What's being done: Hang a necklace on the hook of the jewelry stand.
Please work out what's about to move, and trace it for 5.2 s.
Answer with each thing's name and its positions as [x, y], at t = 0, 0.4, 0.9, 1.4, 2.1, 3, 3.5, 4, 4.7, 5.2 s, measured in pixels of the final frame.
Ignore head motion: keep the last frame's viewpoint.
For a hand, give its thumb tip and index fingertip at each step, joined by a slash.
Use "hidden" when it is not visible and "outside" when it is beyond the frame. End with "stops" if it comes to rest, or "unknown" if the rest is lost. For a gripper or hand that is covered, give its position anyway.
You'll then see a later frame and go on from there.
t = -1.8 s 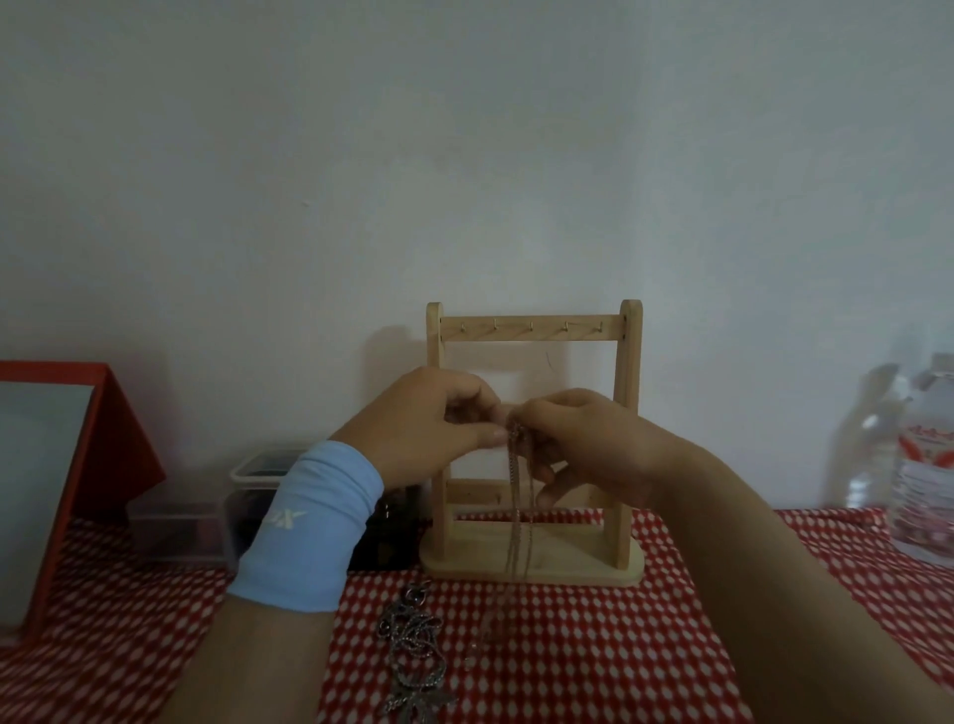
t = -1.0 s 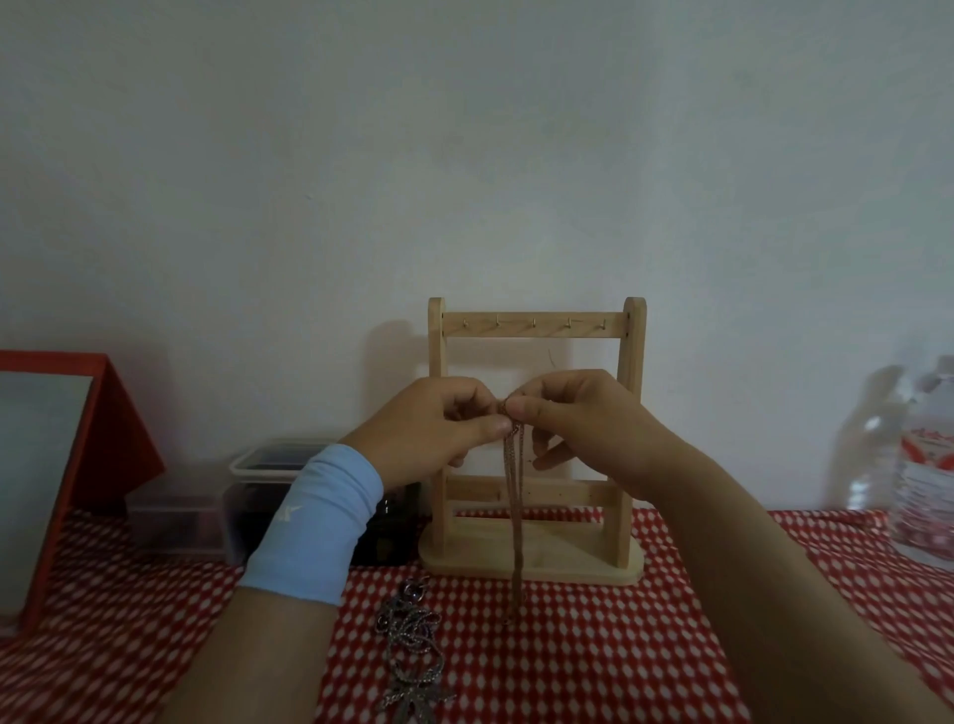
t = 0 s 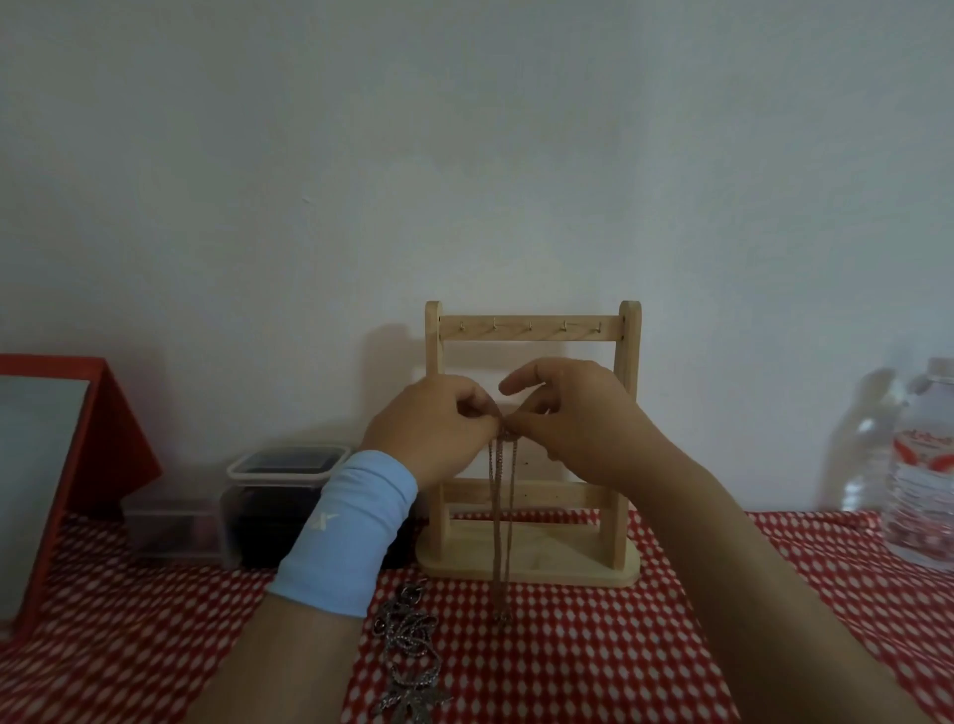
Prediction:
thin chain necklace: [504, 500] [524, 492] [528, 459] [525, 461] [521, 482] [490, 496] [508, 485] [569, 528] [558, 491] [552, 479]
thin chain necklace: [498, 515] [509, 521] [530, 497] [505, 471] [504, 541] [403, 529] [362, 532] [484, 545] [453, 525] [448, 462]
left hand: [503, 415]/[507, 423] [504, 422]/[520, 438] [471, 379]/[450, 409] [448, 343]/[471, 359] [443, 348]/[464, 371] [421, 418]/[473, 424] [423, 432]/[429, 455] [518, 483]/[523, 450] [491, 419]/[501, 433] [487, 397]/[499, 423]
right hand: [497, 409]/[498, 386] [504, 428]/[516, 430] [519, 398]/[513, 413] [549, 462]/[524, 457] [493, 426]/[481, 457] [552, 511]/[523, 509] [498, 491]/[502, 536] [515, 494]/[489, 468] [509, 405]/[505, 401] [495, 415]/[503, 409]

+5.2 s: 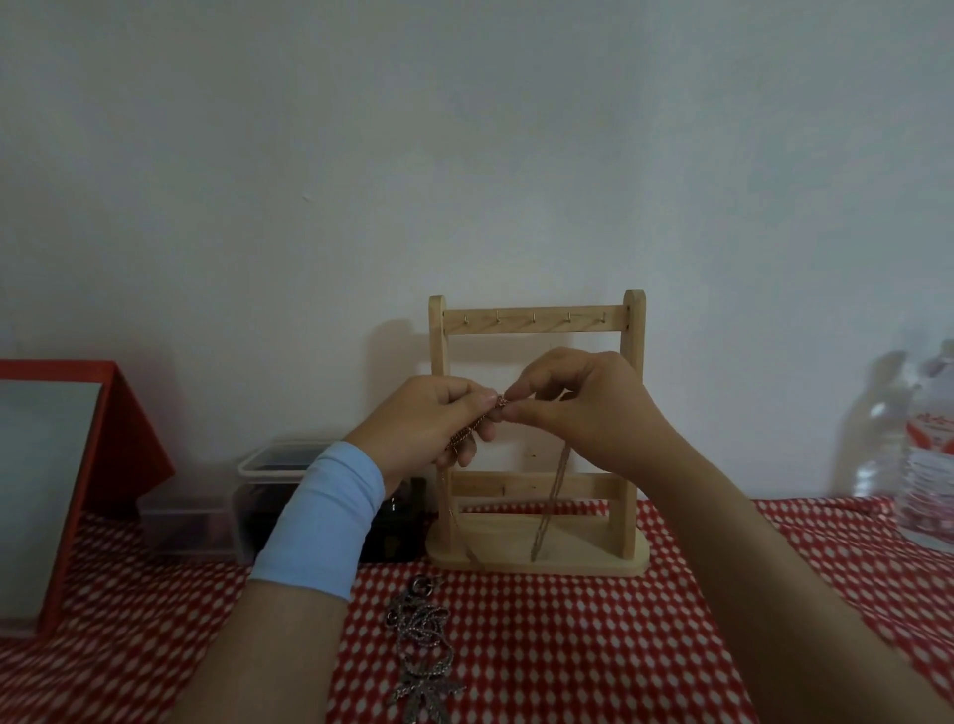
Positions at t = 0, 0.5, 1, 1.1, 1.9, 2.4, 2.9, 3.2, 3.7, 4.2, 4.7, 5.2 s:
thin chain necklace: [559, 470] [496, 479] [488, 474] [493, 474] [505, 476] [505, 486] [510, 493] [514, 485] [518, 495] [488, 541] [516, 573] [550, 602]
thin chain necklace: [455, 455] [445, 494] [466, 492] [466, 491] [470, 497] [467, 500] [462, 514] [487, 515] [512, 532] [488, 606] [497, 636] [538, 649]
left hand: [492, 390]/[505, 415] [495, 408]/[494, 415] [494, 398]/[502, 389] [494, 400]/[499, 389] [494, 402]/[508, 411] [494, 402]/[503, 400] [509, 407]/[511, 403] [504, 398]/[515, 395] [510, 418]/[511, 410] [487, 467]/[488, 465] [517, 510]/[517, 499] [536, 563]/[550, 554]
right hand: [500, 407]/[508, 401] [508, 394]/[497, 402] [514, 394]/[504, 407] [518, 392]/[507, 406] [509, 402]/[510, 394] [510, 392]/[505, 408] [513, 406]/[511, 433] [517, 400]/[512, 425] [513, 403]/[506, 426] [489, 453]/[482, 474] [524, 500]/[526, 520] [554, 568]/[548, 601]

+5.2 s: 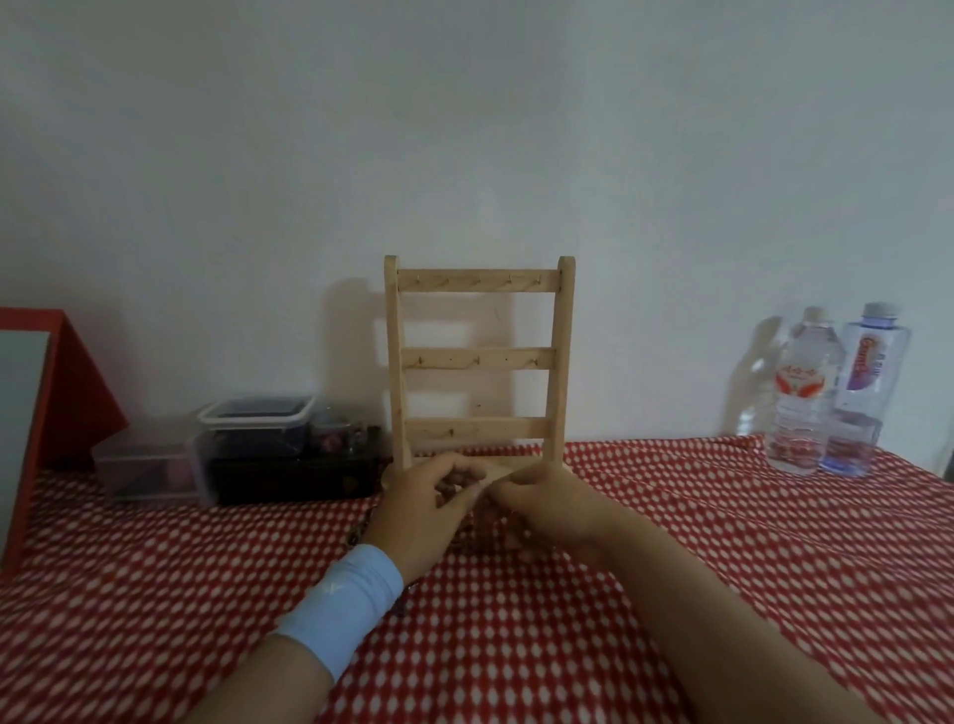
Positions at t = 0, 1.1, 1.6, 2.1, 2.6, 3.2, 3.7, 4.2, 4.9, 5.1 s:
thin chain necklace: [489, 515] [509, 530] [475, 505] [458, 478] [489, 482] [524, 496] [515, 393] [536, 347] [533, 277] [529, 322]
thin chain necklace: [477, 537] [484, 539] [446, 538] stops
left hand: [478, 484]/[490, 476] [487, 491]/[498, 489] [423, 442]/[419, 456] [330, 359]/[329, 382] [396, 460]/[379, 472] [518, 424]/[527, 429] [483, 369]/[482, 400] [504, 351]/[495, 375] [475, 296]/[467, 330] [472, 338]/[455, 375]
right hand: [493, 489]/[488, 517] [493, 483]/[492, 518] [513, 479]/[512, 513] [583, 452]/[560, 461] [550, 431]/[541, 444] [510, 383]/[500, 407] [525, 407]/[528, 420] [516, 359]/[510, 391] [563, 296]/[554, 322] [552, 338]/[554, 363]

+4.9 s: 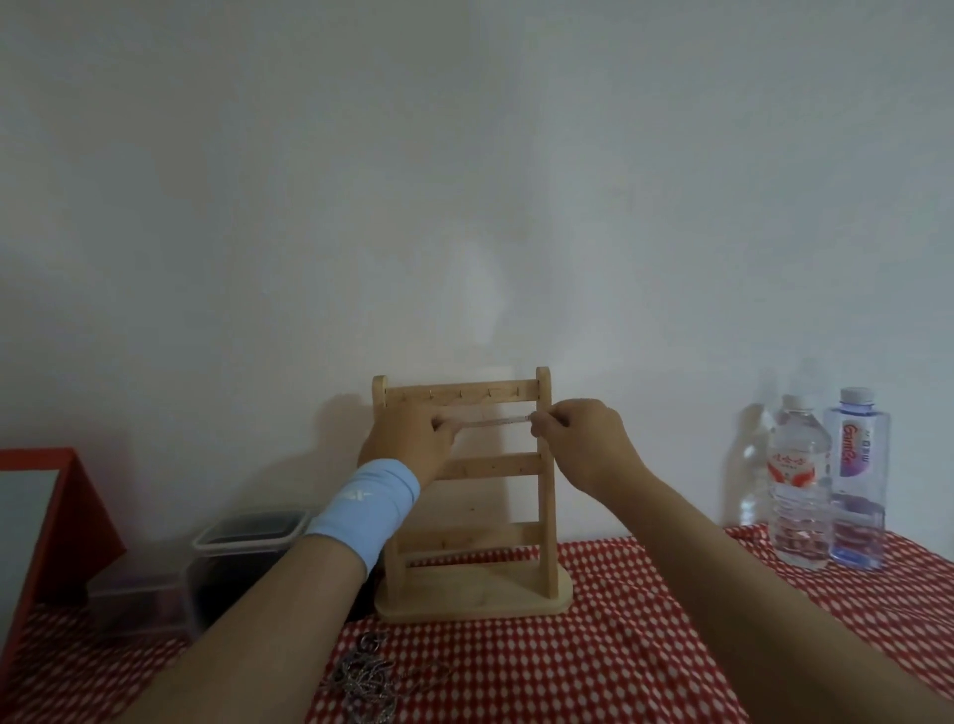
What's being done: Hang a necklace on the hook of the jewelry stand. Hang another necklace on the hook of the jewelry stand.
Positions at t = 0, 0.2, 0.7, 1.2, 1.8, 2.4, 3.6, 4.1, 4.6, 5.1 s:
thin chain necklace: [493, 422] [495, 459] [495, 477] [471, 504] stops
thin chain necklace: [428, 675] [428, 675] [428, 675] [428, 675] [413, 612] [413, 590] [430, 478] stops
thick silver chain with leaf and ring pendants: [364, 679] [364, 679] [364, 679] [364, 679] [364, 679] [364, 679] [364, 679] [364, 679] [353, 715] [410, 674]
left hand: [456, 413]/[450, 445] [456, 451]/[441, 489] [459, 516]/[462, 544] [382, 605]/[393, 607] [417, 585]/[435, 590] [405, 562]/[412, 595] [397, 477]/[378, 521] [396, 546]/[395, 570] [357, 662]/[372, 658] [407, 687]/[415, 663]
right hand: [539, 408]/[533, 433] [534, 445]/[538, 470] [518, 518]/[532, 545] [396, 625]/[389, 627] [419, 579]/[415, 605] [441, 571]/[432, 587] [475, 468]/[494, 504] [450, 539]/[479, 571] outside/[357, 703] [422, 680]/[423, 670]

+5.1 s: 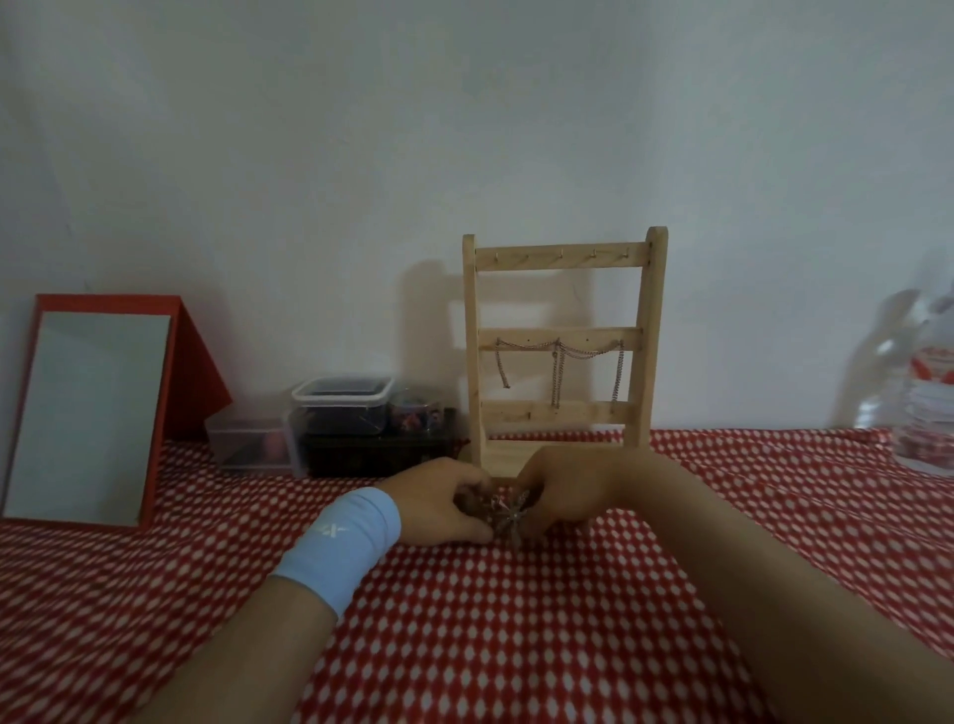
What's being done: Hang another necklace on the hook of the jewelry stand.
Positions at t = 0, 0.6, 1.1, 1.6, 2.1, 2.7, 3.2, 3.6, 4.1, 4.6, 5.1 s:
thick silver chain with leaf and ring pendants: [504, 518] [512, 531] [508, 534] [497, 533] [509, 490] [520, 481] [506, 474] [529, 490] [526, 476] [514, 472] [514, 474]
left hand: [499, 531]/[504, 513] [495, 513]/[496, 518] [445, 522]/[448, 521] [491, 523]/[491, 521] [478, 428]/[506, 451] [485, 453]/[496, 474] [482, 459]/[491, 449] [480, 457]/[485, 448] [468, 433]/[482, 438] [498, 448]/[511, 453] [471, 471]/[481, 443]
right hand: [513, 526]/[511, 520] [553, 511]/[545, 488] [558, 531]/[559, 524] [493, 524]/[496, 522] [497, 438]/[495, 465] [517, 411]/[509, 442] [508, 477]/[493, 459] [498, 443]/[492, 465] [509, 438]/[499, 444] [499, 453]/[489, 456] [502, 478]/[499, 468]

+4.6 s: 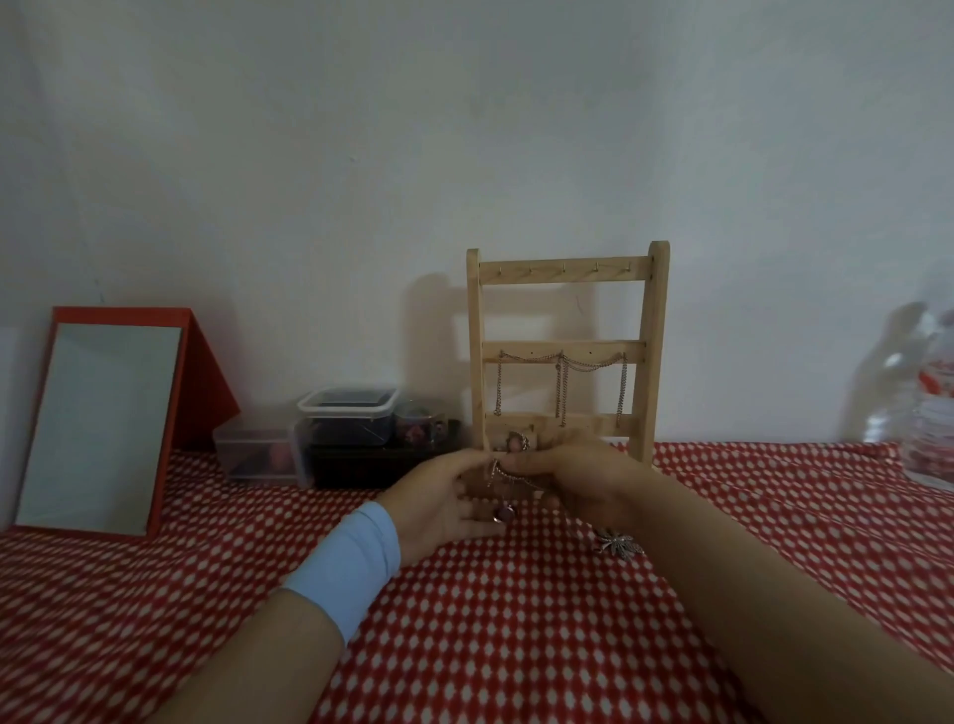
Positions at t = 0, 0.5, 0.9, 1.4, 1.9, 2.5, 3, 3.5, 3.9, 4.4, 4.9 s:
thick silver chain with leaf and ring pendants: [517, 485] [517, 486] [514, 496] [510, 499] [516, 491] [512, 551] [492, 530] [475, 498] [481, 480] [492, 500] [492, 496]
left hand: [501, 461]/[514, 466] [474, 483]/[485, 455] [454, 457]/[472, 445] [487, 485]/[490, 475] [464, 459]/[446, 495] [507, 558]/[509, 543] [459, 494]/[474, 506] [441, 418]/[456, 426] [437, 410]/[445, 403] [502, 489]/[499, 481] [482, 434]/[491, 445]
right hand: [502, 465]/[492, 469] [505, 490]/[502, 480] [512, 469]/[505, 482] [510, 464]/[505, 473] [551, 460]/[537, 454] [515, 539]/[489, 539] [537, 455]/[545, 491] [484, 482]/[486, 500] [499, 476]/[492, 489] [512, 475]/[495, 454] [529, 469]/[516, 447]

